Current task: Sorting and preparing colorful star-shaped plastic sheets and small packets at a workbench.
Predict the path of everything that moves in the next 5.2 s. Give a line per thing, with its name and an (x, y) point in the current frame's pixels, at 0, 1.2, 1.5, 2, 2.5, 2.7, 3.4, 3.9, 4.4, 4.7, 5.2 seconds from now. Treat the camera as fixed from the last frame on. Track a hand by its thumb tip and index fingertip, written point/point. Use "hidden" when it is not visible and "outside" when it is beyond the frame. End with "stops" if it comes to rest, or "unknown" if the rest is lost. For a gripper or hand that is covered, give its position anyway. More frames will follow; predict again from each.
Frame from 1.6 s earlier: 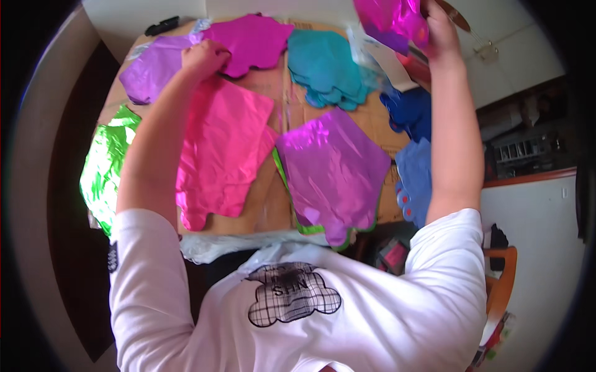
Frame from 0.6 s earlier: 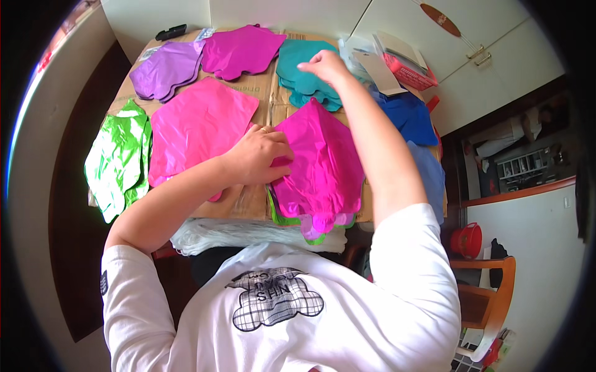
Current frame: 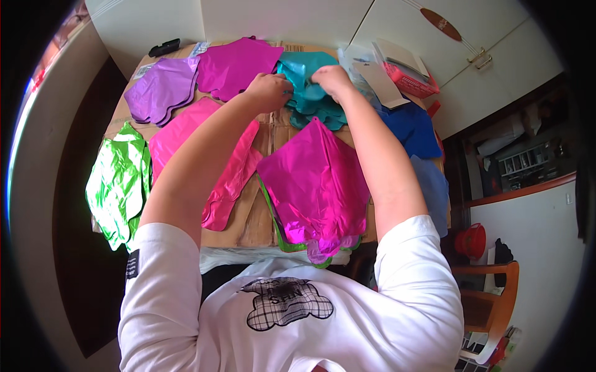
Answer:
teal foil star sheet: (305, 76) (317, 121) (345, 100) (422, 177) (321, 172) (326, 175) (338, 199) (355, 199) stops
teal foil star sheet: hidden (327, 82) (285, 88) (315, 74) (312, 78) stops
left hand: (289, 94)/(289, 89) (304, 98)/(299, 103) (287, 84)/(288, 87) (295, 61)/(278, 64) (292, 82)/(284, 67) (303, 161)/(308, 145) (297, 175)/(305, 164) (407, 142)/(405, 133) (402, 124)/(398, 121) (414, 99)/(410, 99) (394, 118)/(386, 115)
right hand: (310, 74)/(312, 73) (300, 120)/(307, 116) (384, 82)/(377, 83) (454, 174)/(448, 173) (299, 210)/(308, 201) (304, 217)/(312, 204) (412, 133)/(417, 134) (419, 161)/(422, 161) (420, 146)/(423, 143) (409, 145)/(417, 138) (413, 131)/(416, 132)

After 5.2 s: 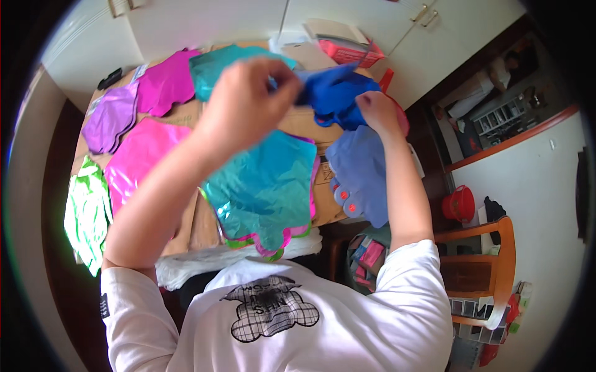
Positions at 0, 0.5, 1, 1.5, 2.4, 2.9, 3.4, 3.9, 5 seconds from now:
dark blue foil star sheet: (328, 86) (262, 175) (253, 173) (261, 185) (258, 178) stops
light blue foil star sheet: (359, 170) (359, 170) (359, 170) (359, 170) (369, 169) (385, 172) (476, 174) (255, 197) (242, 197)
left hand: (294, 86)/(289, 85) (277, 245)/(272, 228) (272, 236)/(269, 226) (266, 205)/(267, 190) (343, 166)/(350, 155) (349, 180)/(354, 162) (364, 171)/(360, 156) (256, 165)/(265, 160) (222, 198)/(219, 177)
right hand: (352, 98)/(358, 99) (304, 152)/(305, 153) (294, 160)/(295, 155) (351, 147)/(365, 146) (363, 154)/(365, 156) (408, 159)/(406, 157) (487, 167)/(482, 157) (327, 135)/(340, 112) (372, 152)/(376, 156)

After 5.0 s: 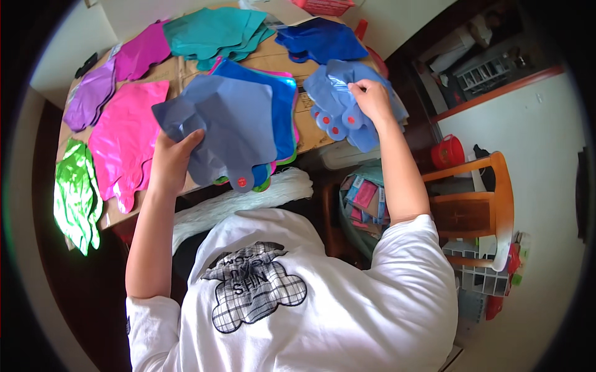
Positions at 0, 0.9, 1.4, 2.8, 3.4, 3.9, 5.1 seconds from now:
light blue foil star sheet: (223, 126) (234, 127) (234, 134) (238, 128) (238, 126) (242, 138) (243, 137)
stack of mixed-color foil star sheets: (256, 126) (256, 126) (238, 135) (242, 130) (243, 128) (246, 139) (247, 137)
left hand: (203, 131)/(199, 115) (211, 172)/(182, 149) (255, 171)/(268, 170) (263, 172)/(271, 179) (258, 173)/(263, 178) (248, 182)/(270, 183) (273, 184)/(276, 193)
right hand: (350, 83)/(355, 88) (298, 79)/(304, 63) (263, 100)/(264, 74) (283, 90)/(290, 85) (284, 86)/(298, 91) (283, 97)/(275, 95) (227, 77)/(244, 78)

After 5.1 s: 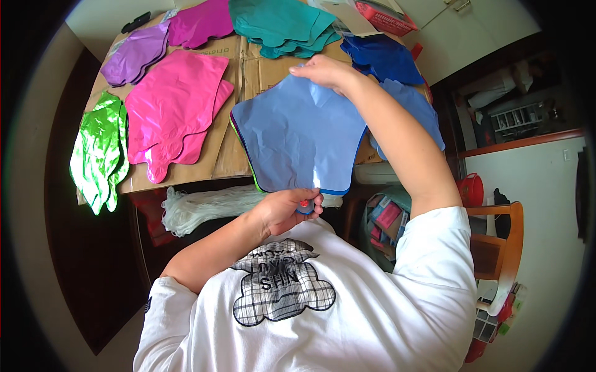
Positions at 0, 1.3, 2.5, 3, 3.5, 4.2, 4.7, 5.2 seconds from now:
right hand: (289, 70)/(304, 76) (286, 68)/(286, 69) (300, 74)/(296, 70) (300, 66)/(305, 73) (303, 69)/(304, 74) (309, 72)/(300, 67) (307, 72)/(299, 66) (302, 71)/(293, 65)

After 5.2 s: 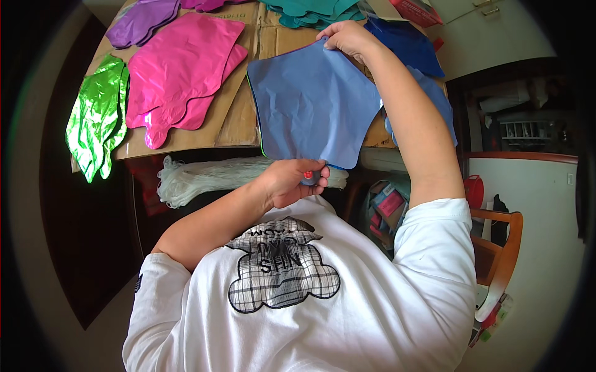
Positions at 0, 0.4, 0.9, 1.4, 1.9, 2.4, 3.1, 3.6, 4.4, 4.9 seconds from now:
light blue foil star sheet: (312, 106) (313, 105) (315, 104) (317, 103) (319, 106) (309, 79) (320, 119) (312, 75) (333, 112) (337, 121)
stack of mixed-color foil star sheets: (312, 107) (314, 106) (315, 105) (317, 103) (319, 106) (310, 83) (313, 114) (308, 80) (321, 108) (320, 110)
left hand: (321, 160)/(326, 166) (324, 160)/(327, 166) (325, 154)/(328, 162) (325, 153)/(326, 161) (326, 155)/(326, 162) (337, 161)/(336, 166) (324, 152)/(323, 159) stops
right hand: (324, 46)/(316, 39) (314, 37)/(315, 38) (309, 31)/(316, 41) (329, 46)/(320, 44) (320, 38)/(307, 18) (289, 148)/(275, 144) (284, 97)/(275, 98) (286, 133)/(276, 132) (302, 69)/(296, 66) (326, 86)/(313, 79)

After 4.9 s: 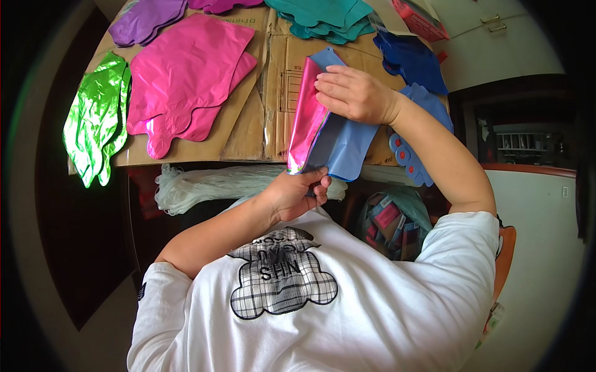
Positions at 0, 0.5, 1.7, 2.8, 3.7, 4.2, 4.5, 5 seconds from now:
light blue foil star sheet: (343, 138) (342, 133) (338, 139) (345, 126) (314, 160) (313, 162) (312, 166) (311, 169)
left hand: (326, 166)/(325, 172) (326, 165)/(326, 172) (279, 178)/(275, 174) (291, 143)/(311, 88) (295, 142)/(311, 82) (294, 144)/(312, 74) (293, 143)/(312, 76) (292, 144)/(309, 84)
right hand: (333, 102)/(321, 94) (320, 94)/(307, 87) (325, 102)/(311, 93) (362, 161)/(342, 175) (320, 107)/(324, 81) (308, 115)/(314, 98) (303, 115)/(306, 101) (312, 107)/(310, 98)

